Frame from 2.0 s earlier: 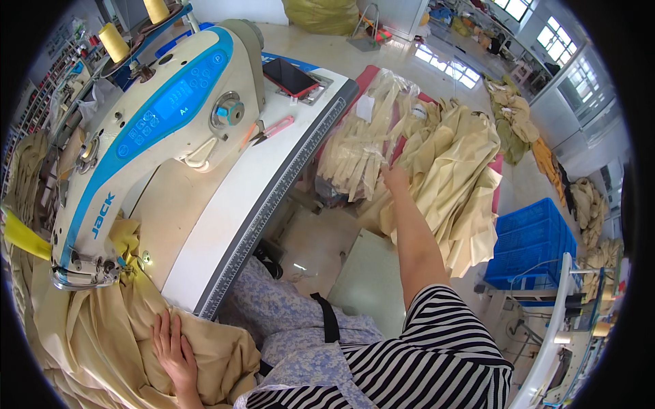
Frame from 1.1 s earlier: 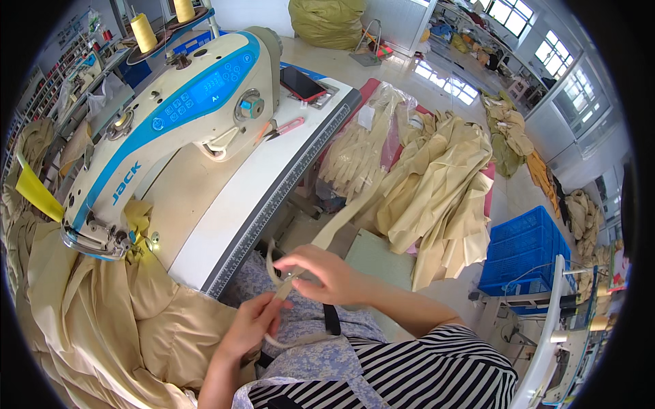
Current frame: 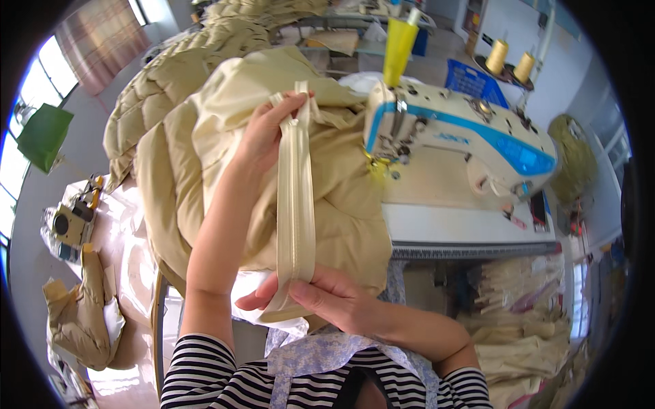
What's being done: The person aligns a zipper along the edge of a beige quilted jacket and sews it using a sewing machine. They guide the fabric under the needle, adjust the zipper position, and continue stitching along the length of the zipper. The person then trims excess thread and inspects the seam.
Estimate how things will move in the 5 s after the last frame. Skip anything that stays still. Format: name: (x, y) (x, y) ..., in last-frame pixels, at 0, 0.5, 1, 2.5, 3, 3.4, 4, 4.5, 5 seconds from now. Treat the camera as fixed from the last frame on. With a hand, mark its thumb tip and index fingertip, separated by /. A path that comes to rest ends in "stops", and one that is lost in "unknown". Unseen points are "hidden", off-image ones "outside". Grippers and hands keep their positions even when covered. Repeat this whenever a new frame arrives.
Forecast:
long beige zipper: (296, 204) (322, 264) (325, 270) (334, 279) (333, 276) (340, 273) (402, 230) (402, 224) (390, 225)
beige quilted jacket: (261, 189) (261, 189) (261, 189) (261, 189) (261, 189) (273, 176) (271, 180) (269, 181) (275, 176)
left hand: (298, 98)/(308, 99) (340, 198)/(349, 205) (350, 196)/(352, 198) (358, 207)/(361, 217) (270, 177)/(256, 144) (368, 200)/(383, 191) (362, 208)/(377, 198) (365, 212)/(374, 203) (363, 199)/(371, 187)
right hand: (303, 294)/(271, 299) (357, 217)/(363, 186) (353, 182)/(354, 182) (366, 212)/(366, 208) (360, 217)/(363, 215) (372, 239)/(373, 236) (386, 188)/(391, 187) (383, 189)/(391, 191) (382, 186)/(390, 183)

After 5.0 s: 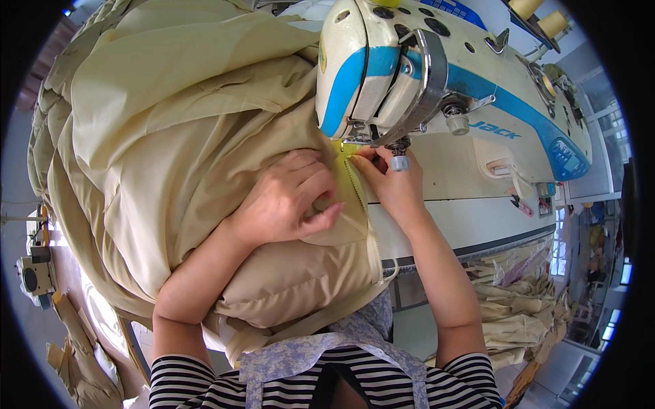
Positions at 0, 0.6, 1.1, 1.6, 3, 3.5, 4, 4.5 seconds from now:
long beige zipper: (366, 220) (364, 241) (360, 245) (358, 249) (350, 243) (353, 238) (350, 262) (334, 287)
beige quilted jacket: (205, 158) (198, 162) (197, 158) (196, 158) (202, 161) (197, 164) (211, 166) (215, 196)
left hand: (325, 202)/(336, 184) (334, 205)/(344, 194) (331, 202)/(347, 181) (337, 199)/(346, 178) (326, 180)/(336, 160) (327, 179)/(334, 161) (289, 234)/(304, 224) (314, 236)/(345, 210)
right hand: (353, 162)/(364, 157) (353, 163)/(364, 161) (359, 161)/(364, 155) (357, 161)/(362, 156) (354, 148)/(363, 142) (353, 144)/(366, 142) (351, 282)/(374, 272) (330, 326)/(333, 289)

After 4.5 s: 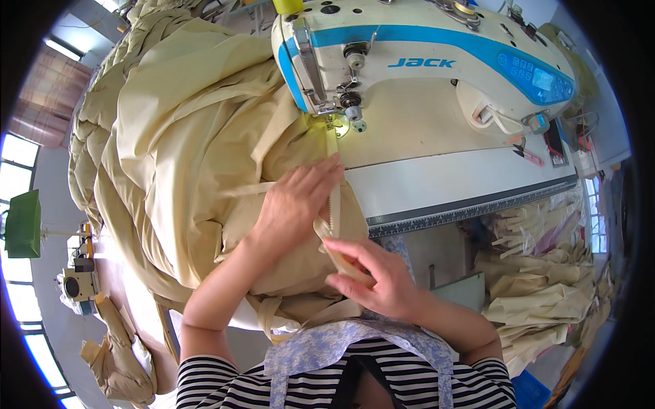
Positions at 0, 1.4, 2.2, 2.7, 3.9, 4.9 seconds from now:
long beige zipper: (336, 245) (322, 207) (337, 206) (322, 200) (339, 209) (326, 201)
beige quilted jacket: (225, 169) (226, 153) (224, 160) (219, 149) (225, 151) (225, 156)
left hand: (318, 205)/(339, 177) (310, 169)/(314, 141) (325, 164)/(331, 144) (312, 165)/(309, 141) (300, 183)/(306, 163) (308, 143)/(307, 135)
right hand: (333, 283)/(329, 243) (342, 205)/(327, 181) (342, 195)/(336, 177) (345, 210)/(330, 183) (344, 175)/(342, 160) (341, 209)/(326, 183)

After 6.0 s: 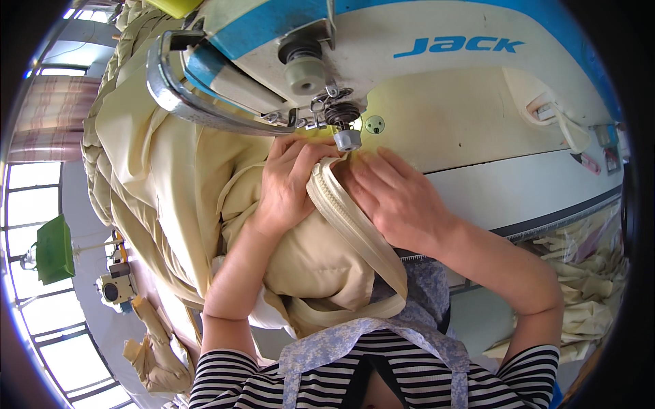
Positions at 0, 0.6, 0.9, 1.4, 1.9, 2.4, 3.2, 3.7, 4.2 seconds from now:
long beige zipper: (355, 227) (364, 224) (358, 229) (375, 229) (395, 222) (392, 218) (392, 218) (392, 218) (381, 183)
beige quilted jacket: (215, 184) (217, 177) (209, 175) (211, 188) (213, 185) (222, 200) (219, 182) stops
left hand: (331, 159)/(333, 148) (339, 171)/(344, 159) (344, 186)/(340, 169) (330, 185)/(334, 169) (335, 185)/(347, 167) (251, 201)/(219, 170) (188, 156)/(191, 151) (259, 166)/(260, 150) (343, 154)/(337, 142)
right hand: (371, 209)/(355, 181) (375, 233)/(356, 210) (365, 244)/(342, 221) (368, 269)/(348, 260) (370, 258)/(340, 251) (368, 301)/(345, 295) (318, 308)/(302, 284) (347, 310)/(328, 306) (381, 203)/(386, 181)

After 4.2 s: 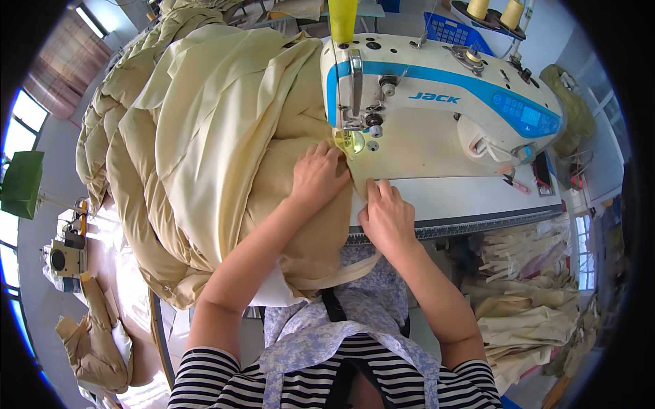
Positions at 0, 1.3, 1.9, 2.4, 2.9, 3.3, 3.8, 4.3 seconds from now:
long beige zipper: (362, 194) (352, 188) (347, 242) (333, 223) (329, 215) (353, 258) (334, 231) (348, 238)
beige quilted jacket: (235, 164) (236, 158) (240, 163) (245, 160) (246, 159) (251, 165) (256, 163) (253, 158)
left hand: (340, 167)/(338, 158) (335, 144)/(331, 141) (330, 214)/(357, 183) (325, 184)/(339, 161) (323, 163)/(332, 146) (338, 202)/(345, 192) (329, 170)/(341, 158) (345, 197)/(348, 185)
right hand: (364, 205)/(370, 188) (358, 221)/(356, 193) (340, 306)/(333, 275) (359, 237)/(346, 216) (332, 188)/(325, 165) (342, 282)/(326, 270) (351, 259)/(338, 244) (352, 267)/(332, 254)

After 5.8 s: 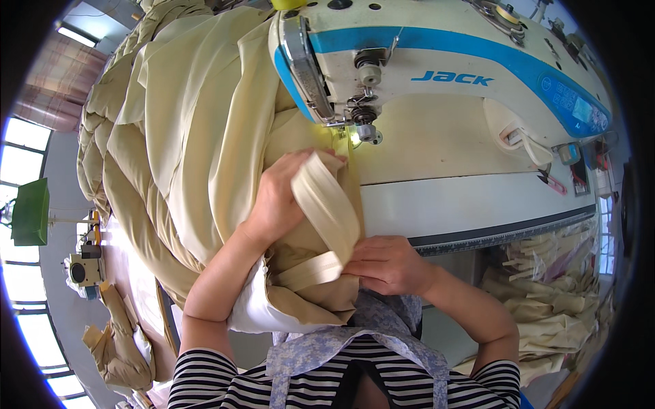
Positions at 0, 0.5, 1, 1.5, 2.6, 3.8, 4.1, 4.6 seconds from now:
long beige zipper: (330, 210) (362, 214) (375, 216) (375, 216) (313, 256) (332, 236) (337, 242) (347, 238)
beige quilted jacket: (225, 169) (226, 160) (219, 173) (227, 203) (230, 196) (233, 177) (232, 173) (223, 175)
left hand: (328, 170)/(331, 157) (340, 185)/(342, 178) (307, 151)/(309, 133) (216, 208)/(206, 200) (324, 216)/(341, 190) (330, 207)/(338, 195) (335, 201)/(339, 193) (342, 205)/(342, 197)
right hand: (354, 279)/(343, 269) (347, 271)/(338, 262) (341, 286)/(329, 279) (300, 373)/(288, 376) (335, 310)/(337, 315) (353, 263)/(347, 256) (357, 277)/(356, 273) (364, 277)/(365, 274)

